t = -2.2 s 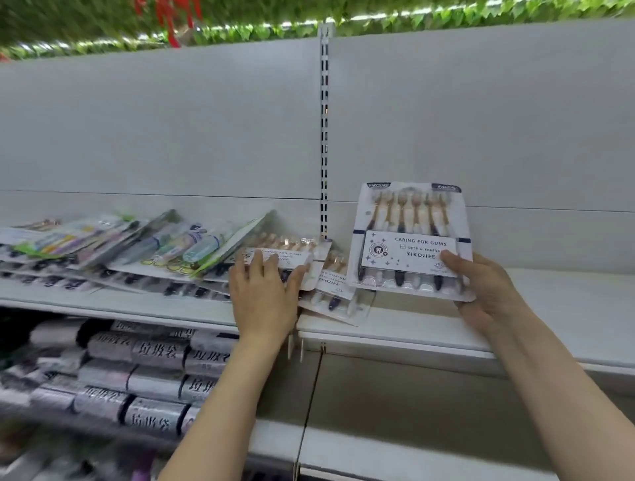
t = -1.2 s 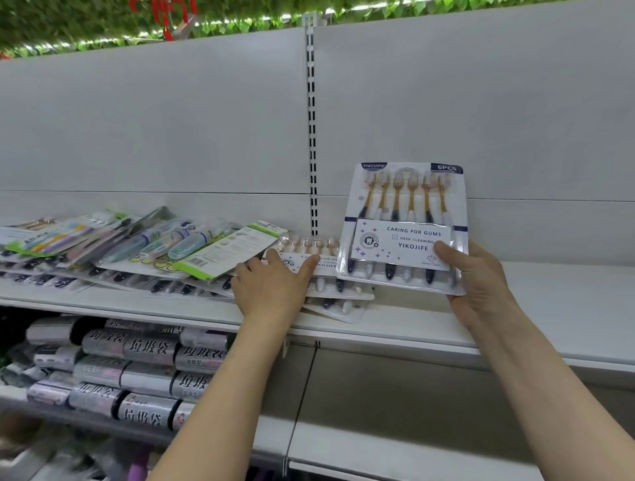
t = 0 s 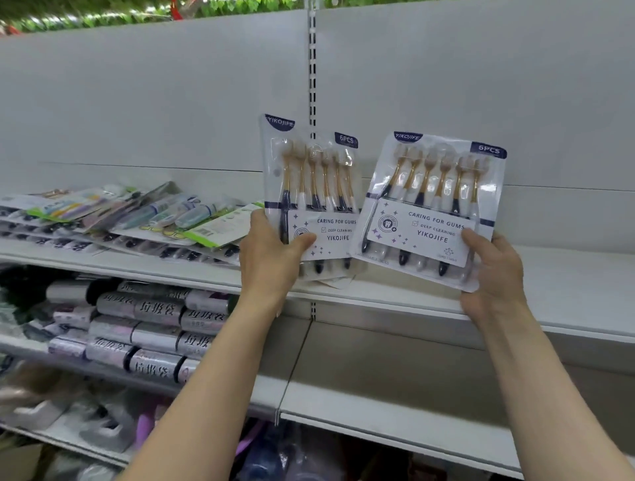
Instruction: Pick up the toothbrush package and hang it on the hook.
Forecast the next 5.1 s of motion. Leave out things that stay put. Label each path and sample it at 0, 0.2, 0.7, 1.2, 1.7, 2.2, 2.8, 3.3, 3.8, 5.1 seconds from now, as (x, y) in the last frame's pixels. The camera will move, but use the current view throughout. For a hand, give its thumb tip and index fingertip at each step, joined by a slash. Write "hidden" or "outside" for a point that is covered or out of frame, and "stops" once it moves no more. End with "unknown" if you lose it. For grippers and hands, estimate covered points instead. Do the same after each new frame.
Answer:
white six-pack of toothbrushes: (431, 210) (446, 164) (139, 186) outside outside outside outside outside outside outside
white six-pack of toothbrushes: (312, 200) (271, 178) (3, 216) outside outside outside outside outside outside outside
left hand: (313, 230)/(283, 222) (253, 228)/(229, 221) outside outside outside outside outside outside outside outside
right hand: (461, 234)/(465, 226) (447, 224)/(449, 211) (160, 227)/(174, 216) outside outside outside outside outside outside outside

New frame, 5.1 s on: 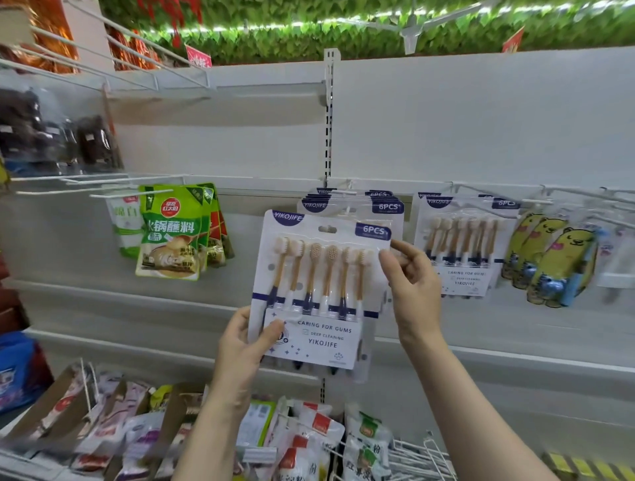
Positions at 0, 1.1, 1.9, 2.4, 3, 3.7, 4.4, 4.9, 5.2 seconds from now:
white six-pack of toothbrushes: (319, 292) (347, 264) (345, 243) (345, 243) hidden hidden hidden hidden hidden
left hand: (283, 327)/(274, 311) (319, 296)/(311, 290) (482, 405)/(461, 350) outside unknown
right hand: (383, 252)/(392, 242) (392, 233)/(403, 220) (620, 417)/(623, 379) unknown

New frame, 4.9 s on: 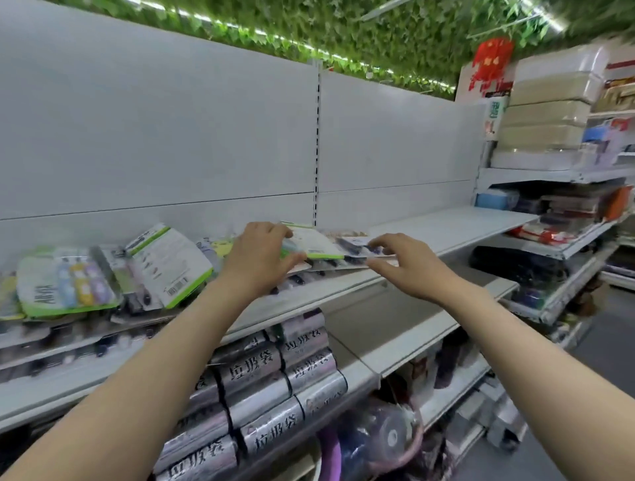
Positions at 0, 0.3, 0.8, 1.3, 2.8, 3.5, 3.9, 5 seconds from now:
blue toothbrush in clear case: hidden hidden hidden (287, 198) (209, 240) hidden hidden hidden
blue toothbrush in clear case: hidden (220, 256) hidden hidden (69, 282) hidden hidden hidden
left hand: (303, 254)/(288, 235) (298, 243)/(273, 232) (276, 246)/(244, 236) (259, 235)/(224, 231) (98, 293)/(94, 299) unknown
right hand: (369, 261)/(370, 248) (342, 234)/(336, 226) (278, 232)/(267, 232) (285, 215)/(278, 191) (195, 251)/(185, 229) unknown

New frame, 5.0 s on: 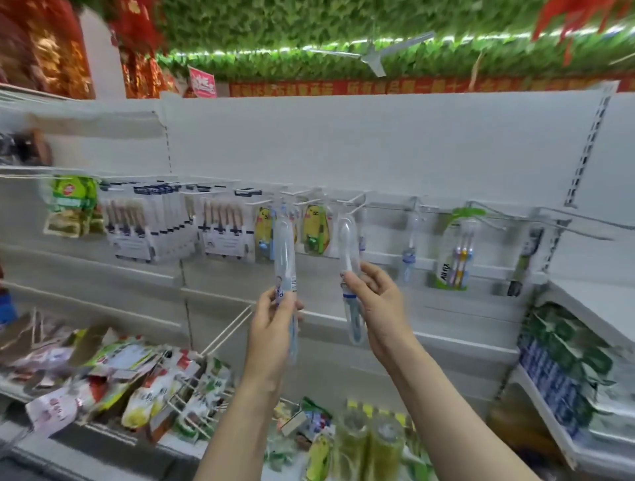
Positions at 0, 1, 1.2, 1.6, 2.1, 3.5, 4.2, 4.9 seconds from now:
blue toothbrush in clear case: (351, 278) (420, 266) (417, 262) (419, 257) (419, 257) (419, 257) (419, 257) hidden
blue toothbrush in clear case: (286, 283) (390, 276) (392, 281) (402, 280) (418, 276) (410, 254) (430, 262) hidden
left hand: (291, 292)/(296, 289) (401, 291)/(391, 277) (404, 293)/(393, 280) (413, 293)/(402, 279) (426, 289)/(416, 274) (415, 272)/(408, 261) (481, 322)/(444, 310) outside
right hand: (345, 274)/(351, 265) (412, 264)/(417, 260) (410, 257)/(417, 255) (422, 251)/(430, 248) (421, 244)/(422, 245) (415, 235)/(416, 237) (525, 300)/(526, 287) outside

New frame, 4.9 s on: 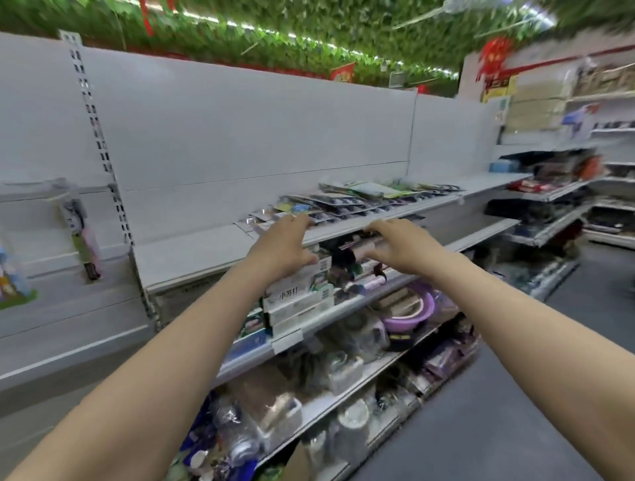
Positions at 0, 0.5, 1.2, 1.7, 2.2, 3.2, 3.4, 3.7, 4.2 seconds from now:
white six-pack of toothbrushes: (442, 187) (442, 187) (442, 187) (442, 185) (436, 188) (439, 178) (447, 172) (444, 177) (413, 193)
green three-pack of toothbrushes: hidden hidden (415, 184) (415, 184) (418, 183) (424, 179) (432, 179) (434, 189) (425, 205)
left hand: (319, 259)/(311, 223) (403, 223)/(393, 207) (424, 189)/(414, 183) (442, 178)/(424, 177) (441, 181)/(420, 182) (441, 168)/(428, 172) (441, 165)/(440, 167) (444, 174)/(445, 179) (456, 204)/(442, 206)
right hand: (362, 251)/(365, 228) (430, 213)/(430, 195) (447, 188)/(444, 181) (457, 181)/(453, 177) (450, 185)/(446, 181) (454, 174)/(451, 175) (465, 167)/(459, 171) (466, 173)/(459, 176) (441, 186)/(432, 188)

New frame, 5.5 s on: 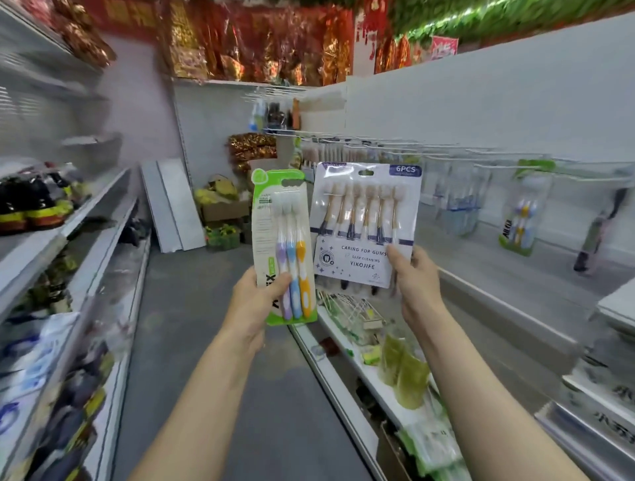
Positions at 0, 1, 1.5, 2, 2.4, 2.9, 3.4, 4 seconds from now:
white six-pack of toothbrushes: (365, 225) (309, 181) (301, 165) (300, 161) (302, 161) (302, 159) (302, 159) hidden
green three-pack of toothbrushes: (284, 247) (280, 186) (279, 170) (285, 164) (289, 167) (301, 175) (330, 189) (391, 219)
left hand: (287, 276)/(286, 265) (276, 195)/(279, 193) (276, 178)/(279, 176) (280, 171)/(284, 170) (285, 173)/(288, 172) (296, 182)/(300, 181) (326, 200)/(330, 199) (383, 237)/(389, 236)
right hand: (390, 246)/(391, 245) (316, 189)/(320, 190) (305, 173)/(308, 173) (303, 167)/(306, 167) (305, 169)/(308, 169) (315, 168)/(320, 170) (335, 171)/(340, 175) (401, 196)/(412, 201)

